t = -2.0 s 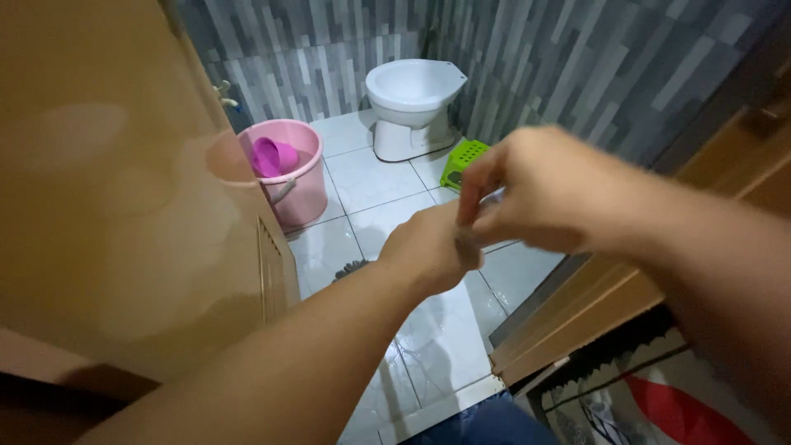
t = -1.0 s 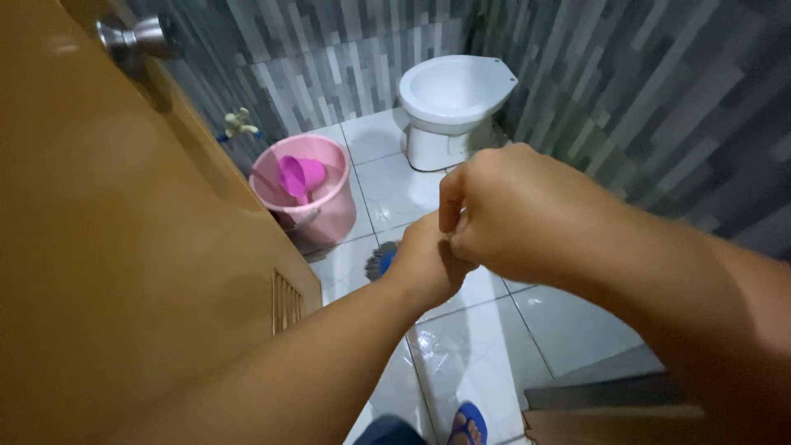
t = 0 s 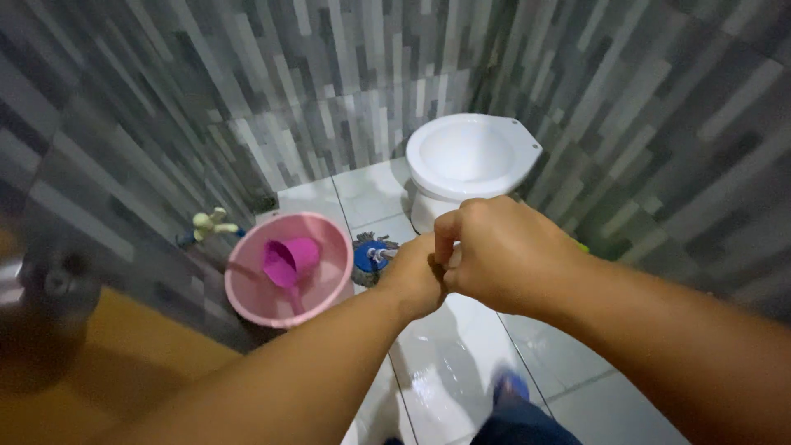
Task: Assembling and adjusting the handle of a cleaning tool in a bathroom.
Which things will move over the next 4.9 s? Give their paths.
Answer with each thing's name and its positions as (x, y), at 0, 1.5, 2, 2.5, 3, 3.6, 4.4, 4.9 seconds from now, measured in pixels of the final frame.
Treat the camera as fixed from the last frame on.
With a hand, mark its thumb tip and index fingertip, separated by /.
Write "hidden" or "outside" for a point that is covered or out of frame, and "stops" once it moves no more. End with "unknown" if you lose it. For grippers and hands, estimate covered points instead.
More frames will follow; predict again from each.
spin mop with blue head and white handle grip: (381, 255) (391, 110) (443, 101) (409, 114) (428, 109) (427, 90) (431, 83) (432, 90)
left hand: (459, 276)/(457, 269) (442, 119)/(402, 105) (467, 56)/(463, 62) (452, 129)/(420, 92) (463, 78)/(445, 69) (458, 124)/(411, 94) (453, 115)/(414, 83) (458, 125)/(417, 94)
right hand: (445, 280)/(450, 268) (435, 112)/(423, 104) (475, 54)/(472, 46) (447, 79)/(444, 81) (453, 42)/(456, 46) (444, 80)/(443, 80) (446, 68)/(445, 67) (437, 65)/(438, 66)

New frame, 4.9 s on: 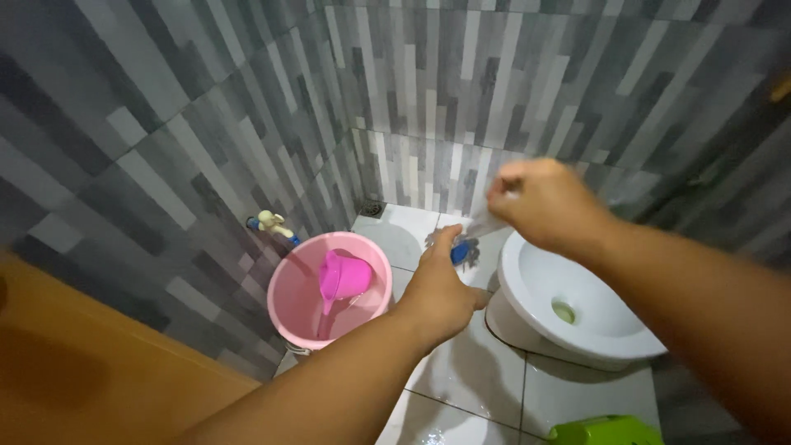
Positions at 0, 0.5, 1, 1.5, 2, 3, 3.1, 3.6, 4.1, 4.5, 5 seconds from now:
spin mop with blue head and white handle grip: (472, 236) (483, 241) (440, 240) (465, 244) (450, 239) (363, 424) outside outside hidden outside outside
left hand: (483, 303)/(456, 228) (519, 259)/(508, 185) (476, 269)/(482, 248) (484, 296)/(451, 223) (459, 301)/(439, 246) outside/(365, 395) outside/(358, 433) outside unknown
right hand: (492, 207)/(497, 208) (470, 211)/(481, 219) (461, 264)/(460, 257) (473, 230)/(475, 224) (460, 245)/(464, 244) (381, 435)/(389, 419) outside unknown

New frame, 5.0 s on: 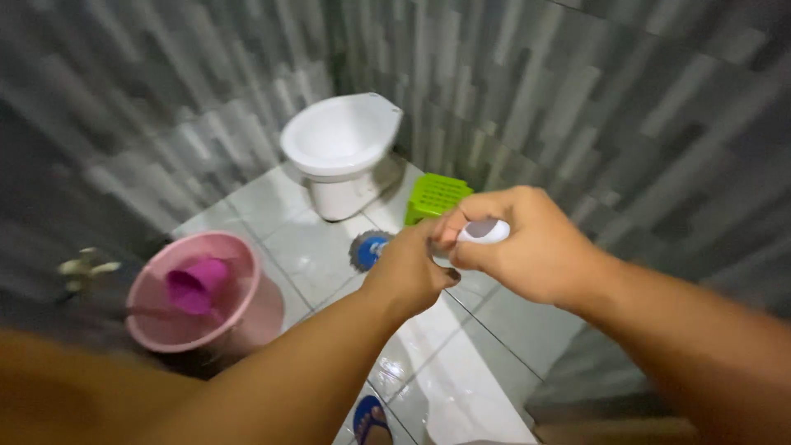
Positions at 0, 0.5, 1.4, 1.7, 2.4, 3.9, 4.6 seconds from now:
spin mop with blue head and white handle grip: (381, 250) (380, 234) (330, 215) (414, 270) outside outside outside
left hand: (457, 277)/(456, 233) (437, 277)/(421, 226) (412, 232)/(415, 214) (427, 283)/(427, 261) outside outside outside
right hand: (452, 252)/(448, 247) (427, 234)/(422, 232) (389, 220)/(381, 217) (423, 274)/(409, 274) unknown

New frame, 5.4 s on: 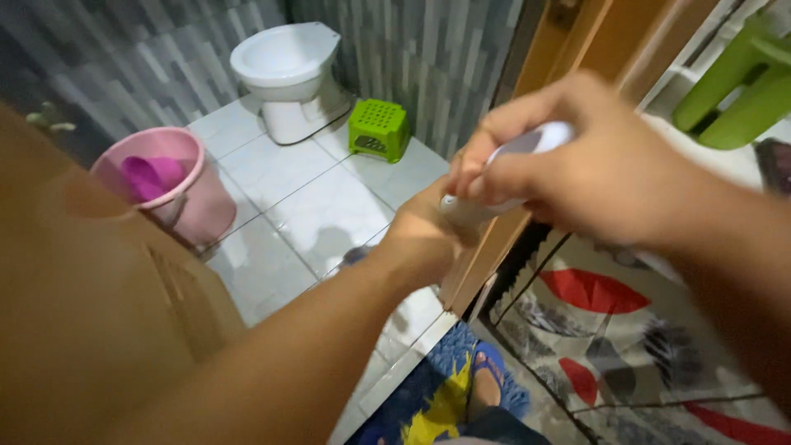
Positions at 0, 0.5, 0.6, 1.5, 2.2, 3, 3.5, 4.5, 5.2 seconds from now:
spin mop with blue head and white handle grip: (463, 210) (413, 185) (408, 181) (396, 210) (406, 198) (391, 185) (389, 193) (374, 172) (454, 186)
left hand: (489, 222)/(486, 182) (410, 271)/(384, 209) (400, 278)/(374, 216) (401, 278)/(372, 218) (400, 255)/(371, 189) (373, 273)/(347, 214) (381, 251)/(355, 188) (355, 265)/(321, 208) (469, 222)/(472, 167)
right hand: (486, 179)/(470, 182) (432, 172)/(428, 175) (427, 171)/(421, 173) (380, 192)/(392, 188) (396, 168)/(403, 178) (403, 178)/(405, 177) (393, 177)/(396, 178) (396, 180)/(388, 176) (462, 126)/(455, 147)

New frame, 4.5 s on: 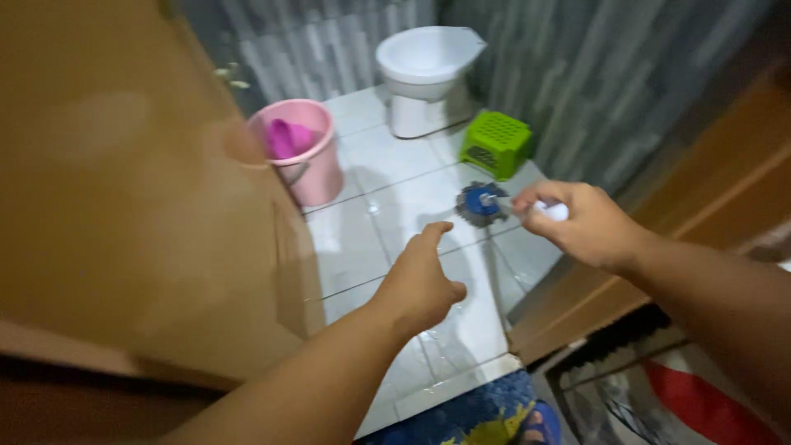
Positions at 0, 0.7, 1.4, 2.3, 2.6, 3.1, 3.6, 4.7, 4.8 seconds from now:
spin mop with blue head and white handle grip: (506, 204) (611, 259) (476, 190) (510, 267) (541, 288) (682, 417) outside (668, 332) (628, 309)
left hand: (459, 291)/(443, 224) (607, 297)/(630, 238) (460, 250)/(438, 177) (516, 288)/(552, 243) (548, 311)/(552, 268) (648, 395)/(650, 363) (660, 432)/(657, 390) (609, 346)/(614, 317) (581, 323)/(584, 297)
right hand: (526, 219)/(519, 212) (666, 211)/(643, 228) (501, 194)/(495, 191) (556, 294)/(529, 276) (620, 335)/(572, 311) outside outside outside/(783, 359) (776, 324)/(710, 322)

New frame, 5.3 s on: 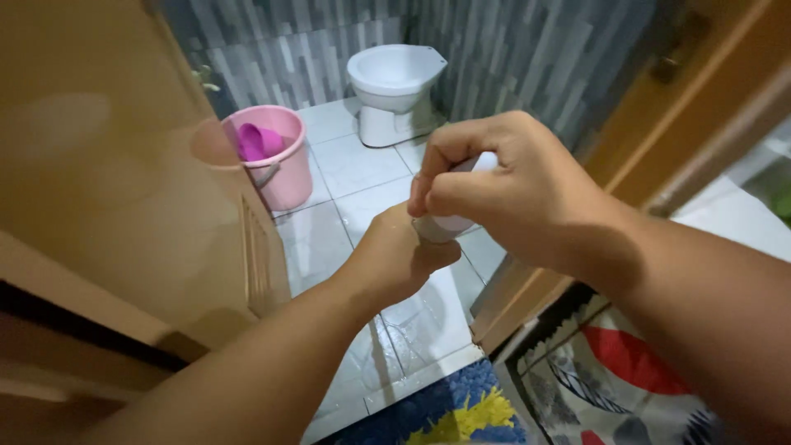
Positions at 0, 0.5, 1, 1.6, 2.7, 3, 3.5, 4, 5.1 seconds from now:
spin mop with blue head and white handle grip: (435, 227) (390, 192) (370, 161) (439, 97) (351, 12) (339, 3) outside outside outside
left hand: (454, 255)/(453, 228) (412, 223)/(411, 186) (388, 194)/(389, 181) (461, 124)/(472, 109) (364, 45)/(374, 36) (349, 33)/(361, 19) (333, 1)/outside outside outside
right hand: (434, 196)/(423, 208) (376, 161)/(380, 179) (351, 166)/(349, 169) (426, 55)/(432, 69) outside outside outside outside outside

